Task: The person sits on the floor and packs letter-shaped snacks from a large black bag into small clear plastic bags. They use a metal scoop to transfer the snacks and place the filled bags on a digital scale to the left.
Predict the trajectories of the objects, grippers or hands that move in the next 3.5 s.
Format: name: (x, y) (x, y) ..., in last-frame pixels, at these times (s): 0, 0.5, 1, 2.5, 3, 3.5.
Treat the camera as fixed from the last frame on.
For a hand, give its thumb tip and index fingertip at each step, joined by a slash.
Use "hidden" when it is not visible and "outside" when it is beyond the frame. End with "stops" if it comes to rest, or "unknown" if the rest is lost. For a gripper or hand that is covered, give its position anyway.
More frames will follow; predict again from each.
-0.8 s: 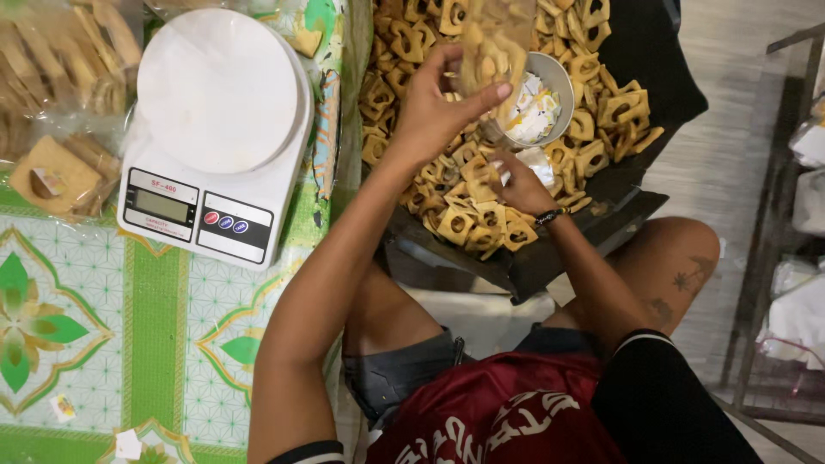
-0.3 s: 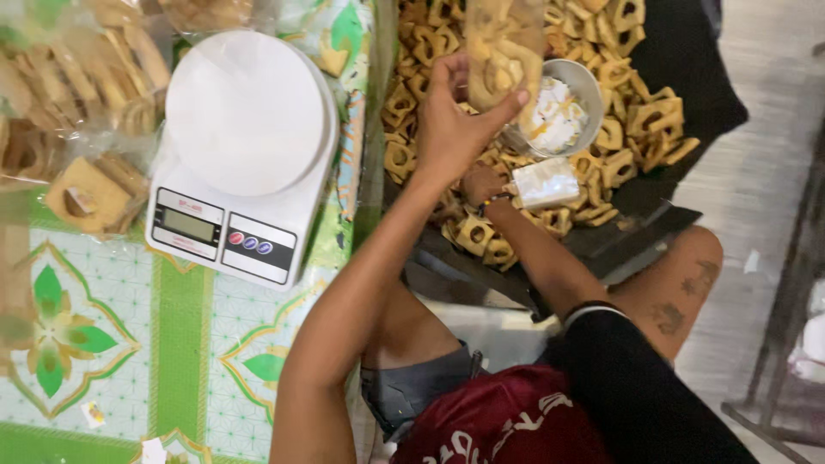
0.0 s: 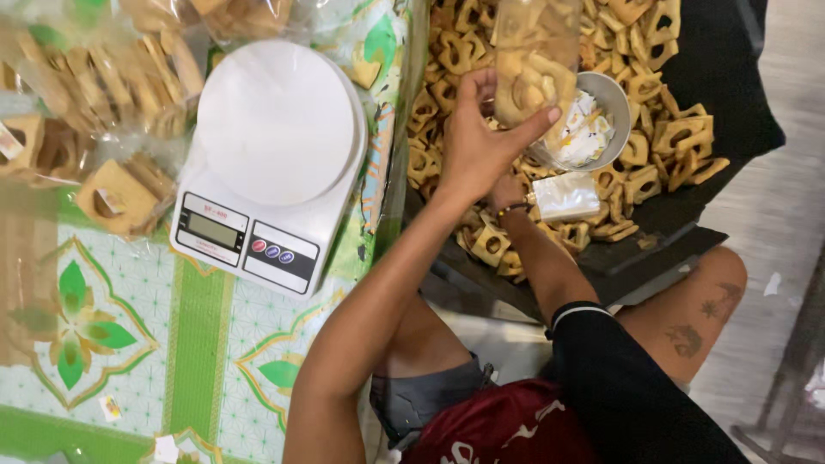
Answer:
clear plastic bag of snacks: (535, 73) (529, 83) (540, 110) (520, 238) (521, 239) (542, 214)
white digital scale: (269, 166) (269, 166) (269, 166) (238, 342) hidden hidden
left hand: (551, 114)/(499, 74) (536, 122)/(497, 67) (523, 154)/(509, 86) (305, 371)/(305, 294) (109, 302)/(69, 268) (520, 187)/(512, 162)
right hand: (467, 171)/(474, 153) (546, 148)/(551, 139) (556, 134)/(576, 114) (524, 229)/(528, 227) (522, 232)/(526, 231) (572, 215)/(565, 228)

